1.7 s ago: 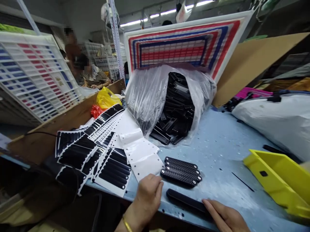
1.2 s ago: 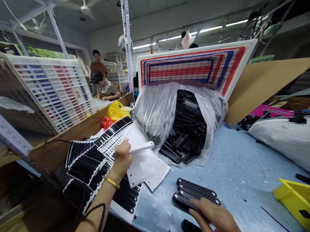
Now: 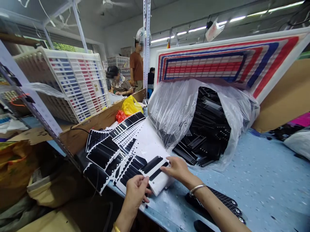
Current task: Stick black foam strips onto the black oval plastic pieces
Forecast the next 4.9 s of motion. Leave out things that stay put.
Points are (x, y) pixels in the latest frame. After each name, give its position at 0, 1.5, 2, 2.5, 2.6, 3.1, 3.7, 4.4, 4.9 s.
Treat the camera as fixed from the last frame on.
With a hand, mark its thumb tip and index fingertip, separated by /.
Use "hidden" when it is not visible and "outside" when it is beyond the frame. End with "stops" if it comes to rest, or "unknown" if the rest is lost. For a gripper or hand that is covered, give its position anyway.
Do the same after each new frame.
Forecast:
white backing sheet with black strips: (156, 174) (154, 148) (146, 157) (151, 171) stops
black foam strip: (159, 171) (198, 159) (209, 190) outside (225, 230) outside outside (231, 221) (217, 217)
black foam strip: (154, 165) (155, 140) hidden hidden hidden hidden hidden hidden hidden
black oval plastic piece: (206, 227) (206, 227) (206, 227) (206, 227) (206, 227) (206, 227) outside outside outside
black oval plastic piece: (210, 211) (210, 211) (210, 211) (210, 211) (210, 211) (210, 211) (210, 211) (219, 222) (217, 222)
left hand: (151, 177)/(147, 180) (145, 147)/(143, 152) (135, 146)/(134, 144) (204, 205)/(194, 213) (204, 203)/(194, 209) (211, 211)/(202, 221) outside/(201, 231) (199, 214)/(199, 213) (198, 211)/(201, 209)
right hand: (163, 165)/(166, 164) (209, 162)/(200, 164) unknown

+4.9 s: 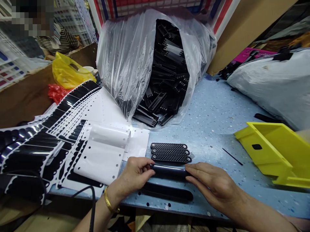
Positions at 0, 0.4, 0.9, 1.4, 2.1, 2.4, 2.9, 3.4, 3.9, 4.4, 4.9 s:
left hand: (154, 171)/(158, 167) (154, 171)/(157, 166) (153, 171)/(156, 165) (153, 171)/(156, 166) (156, 163)/(155, 169) (156, 169)/(156, 166) (157, 168)/(156, 167) (158, 164)/(154, 170) (163, 167)/(154, 172) stops
right hand: (191, 175)/(181, 169) (189, 175)/(181, 170) (188, 175)/(182, 176) (186, 174)/(184, 180) (187, 176)/(183, 179) (187, 177)/(181, 176) (188, 177)/(182, 179) (187, 177)/(182, 179) (187, 177)/(183, 180) (191, 180)/(181, 173) (192, 175)/(184, 175)

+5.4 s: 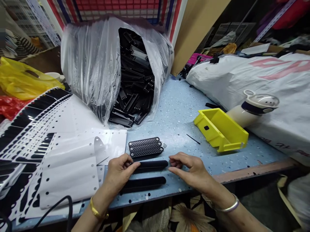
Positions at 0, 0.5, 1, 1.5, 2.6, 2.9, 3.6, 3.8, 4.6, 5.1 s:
thin black pick tool: (193, 139) (191, 137) (183, 161) (169, 161) hidden hidden (188, 141) (191, 137) stops
left hand: (137, 162)/(133, 167) (165, 167)/(165, 168) (162, 167)/(163, 169) (160, 167)/(160, 174) (160, 167)/(160, 176) (160, 169)/(159, 176) (161, 170)/(159, 175) (161, 171)/(160, 175) (137, 178)/(142, 172) (134, 177)/(140, 174)
right hand: (171, 164)/(169, 160) (192, 136)/(193, 142) (181, 160)/(177, 164) (178, 161)/(172, 169) (170, 171)/(168, 176) (170, 161)/(170, 168) (189, 141)/(182, 141) (191, 144)/(187, 145) (164, 163)/(168, 168) (165, 159)/(171, 164)

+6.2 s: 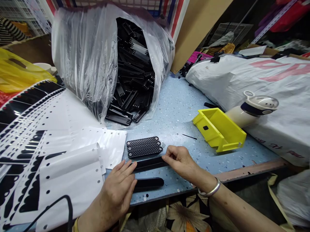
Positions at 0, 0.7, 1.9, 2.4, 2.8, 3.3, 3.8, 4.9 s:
white backing sheet with black strips: (71, 182) (71, 182) (71, 182) (75, 195) (40, 171) (85, 178) (58, 178) (86, 161)
black foam strip: (147, 163) (147, 161) (145, 155) (149, 154) (144, 158) (147, 160) stops
black foam strip: hidden hidden hidden hidden hidden (81, 156) (55, 152) (151, 132)
black oval plastic piece: (147, 166) (147, 165) (145, 156) (149, 156) (144, 159) (147, 162) stops
left hand: (132, 178)/(139, 177) (132, 179)/(139, 177) (159, 185)/(161, 167) (77, 170)/(72, 151) outside/(15, 182) (54, 188)/(58, 169) (38, 173)/(49, 169) (58, 138)/(57, 131)
right hand: (164, 156)/(170, 162) (165, 152)/(168, 156) (158, 158)/(158, 165) (158, 158)/(158, 160) (127, 190)/(127, 175) (80, 168)/(97, 170) (94, 148)/(102, 145) (164, 133)/(165, 136)

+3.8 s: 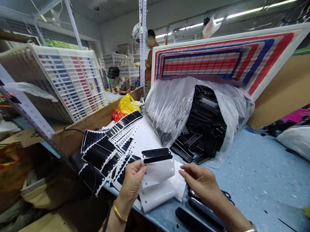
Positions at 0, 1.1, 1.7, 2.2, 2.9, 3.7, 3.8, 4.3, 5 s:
white backing sheet with black strips: (157, 175) (148, 175) (158, 174) stops
black foam strip: (206, 211) (206, 211) (206, 211) (206, 211) (206, 211) (215, 228) (214, 225) (217, 231) (217, 231)
black foam strip: (158, 159) (225, 184) (232, 218) (237, 228) (251, 225) (226, 231) (223, 221) (233, 212) (219, 212)
black oval plastic piece: (193, 222) (193, 222) (193, 222) (193, 222) outside outside outside outside outside
black oval plastic piece: (206, 213) (206, 213) (206, 213) (206, 213) (206, 213) (215, 230) (214, 227) outside outside
black oval plastic piece: (211, 200) (211, 200) (211, 200) (211, 200) (211, 200) (211, 200) (211, 200) (211, 200) (214, 211)
left hand: (151, 166)/(151, 166) (139, 148)/(139, 143) (217, 202)/(204, 206) (226, 215)/(212, 212) (184, 223)/(192, 226) (199, 231)/(194, 220) (201, 231)/(195, 211) (200, 213)/(194, 201) (192, 203)/(193, 198)
right hand: (176, 169)/(177, 170) (249, 194)/(246, 200) outside/(248, 224) outside outside outside outside (246, 225)/(240, 223) (236, 222)/(228, 218)

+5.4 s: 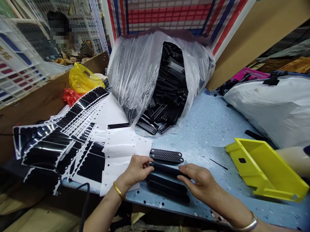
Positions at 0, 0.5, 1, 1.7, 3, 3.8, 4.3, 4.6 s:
black oval plastic piece: (167, 171) (167, 172) (167, 172) (166, 171) (166, 173) (168, 173) (169, 174) (171, 177)
left hand: (152, 168)/(156, 163) (152, 168)/(156, 163) (153, 168)/(155, 164) (154, 160)/(153, 167) (155, 163)/(155, 166) (156, 164)/(155, 166) (156, 164)/(155, 167) (164, 169)/(167, 170)
right hand: (181, 173)/(176, 172) (180, 173)/(177, 175) (179, 174)/(178, 179) (178, 174)/(179, 180) (179, 175)/(174, 171) (179, 173)/(175, 169) (193, 167)/(187, 164) (219, 166)/(216, 167)

